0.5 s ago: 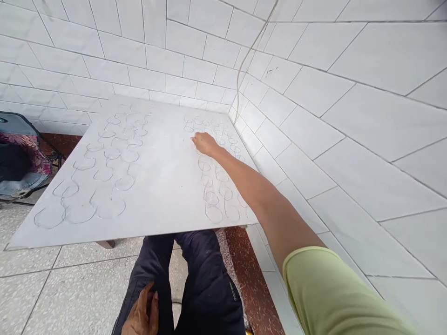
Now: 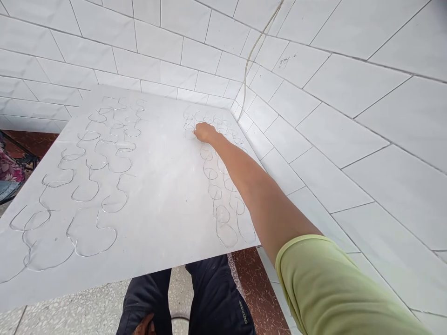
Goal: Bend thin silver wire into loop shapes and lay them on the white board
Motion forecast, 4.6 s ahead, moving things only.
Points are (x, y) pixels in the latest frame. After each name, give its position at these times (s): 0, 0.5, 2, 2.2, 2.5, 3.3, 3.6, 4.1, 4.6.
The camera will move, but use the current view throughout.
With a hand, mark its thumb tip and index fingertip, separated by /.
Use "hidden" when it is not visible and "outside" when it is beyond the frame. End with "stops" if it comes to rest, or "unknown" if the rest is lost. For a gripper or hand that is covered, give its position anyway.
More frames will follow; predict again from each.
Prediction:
thin silver wire: (120, 161) (120, 161) (154, 188) (162, 200) (159, 238) outside (166, 333) outside outside
right hand: (189, 129)/(195, 134) (169, 143)/(168, 145) (169, 199)/(158, 183) (175, 209)/(163, 188) (186, 280)/(170, 254) outside/(172, 330) outside outside outside

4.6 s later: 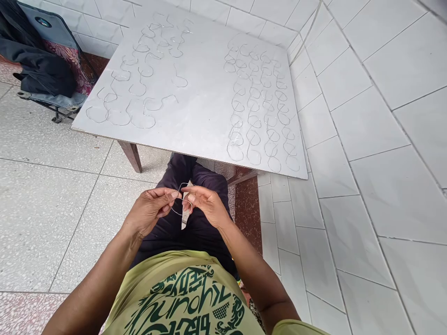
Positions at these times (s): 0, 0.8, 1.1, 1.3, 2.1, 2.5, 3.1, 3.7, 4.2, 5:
thin silver wire: (180, 197) (179, 215) (188, 194) (186, 197) (185, 199) (185, 198) (188, 201) (181, 201) (178, 198) (179, 205)
left hand: (180, 194)/(180, 198) (180, 207)/(183, 209) (178, 195)/(174, 188) (186, 205)/(186, 199) (184, 209)/(189, 203) (184, 213)/(192, 207) (183, 211)/(190, 209) (175, 202)/(179, 202) (174, 198)/(176, 198) (180, 200)/(179, 208)
right hand: (187, 198)/(180, 193) (187, 193)/(185, 200) (192, 185)/(189, 191) (189, 186)/(187, 192) (188, 192)/(188, 194) (190, 195)/(190, 197) (194, 192)/(192, 197) (186, 195)/(182, 200) (186, 200)/(178, 199) (182, 202)/(183, 204)

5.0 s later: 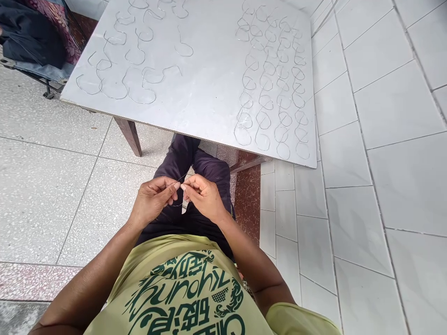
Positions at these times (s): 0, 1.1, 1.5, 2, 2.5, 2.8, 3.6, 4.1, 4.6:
thin silver wire: (180, 189) (179, 197) (179, 186) (180, 182) (181, 186) (181, 186) (175, 182) (182, 184) (176, 204)
left hand: (181, 184)/(180, 192) (183, 191)/(179, 198) (178, 183)/(177, 186) (175, 184)/(178, 180) (178, 189)/(184, 186) (177, 190)/(182, 189) (176, 184)/(176, 191) (173, 185)/(178, 185) (175, 207)/(176, 205)
right hand: (183, 186)/(184, 188) (195, 177)/(188, 183) (193, 178)/(184, 180) (189, 187)/(182, 185) (188, 192)/(179, 190) (188, 191)/(179, 189) (186, 189)/(180, 188) (195, 191)/(189, 188) (189, 206)/(185, 208)

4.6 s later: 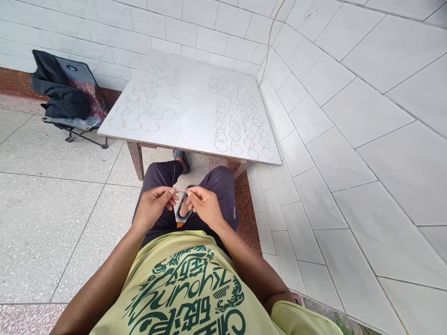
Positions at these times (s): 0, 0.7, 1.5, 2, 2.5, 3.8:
thin silver wire: (178, 187) (191, 181) (207, 109) (210, 93) stops
left hand: (177, 190)/(178, 194) (179, 195)/(176, 205) (187, 195)/(187, 194) (193, 195)/(192, 191) unknown
right hand: (187, 193)/(185, 196) (201, 176)/(198, 181) (215, 115)/(213, 120) (214, 96)/(214, 95) (213, 98)/(214, 97) (176, 103)/(174, 106)

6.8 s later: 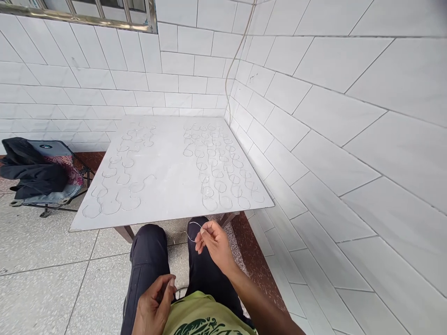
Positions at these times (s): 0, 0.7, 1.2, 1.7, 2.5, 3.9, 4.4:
thin silver wire: (193, 232) (173, 243) (172, 249) (171, 253) (160, 285) (159, 291) (166, 277)
left hand: (174, 284)/(177, 280) (171, 248)/(178, 246) (173, 250)/(175, 246) (170, 249)/(173, 253) (172, 272)/(175, 282) (172, 278)/(179, 288) (176, 273)/(183, 278)
right hand: (201, 228)/(202, 233) (192, 240)/(194, 241) (185, 250)/(188, 253) (178, 269)/(177, 270) (179, 265)/(176, 267) (182, 272)/(175, 266) (188, 257)/(180, 259)

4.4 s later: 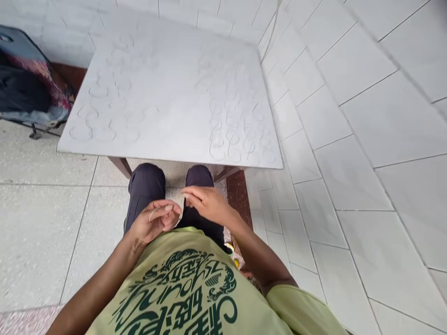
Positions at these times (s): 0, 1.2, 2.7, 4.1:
thin silver wire: (162, 209) (152, 201) (158, 199) (160, 194)
left hand: (173, 208)/(179, 213) (163, 198)/(169, 201) (164, 200)/(172, 199) (166, 195)/(172, 196)
right hand: (186, 197)/(177, 197) (171, 193)/(171, 185) (176, 185)/(172, 182) (179, 179)/(170, 179)

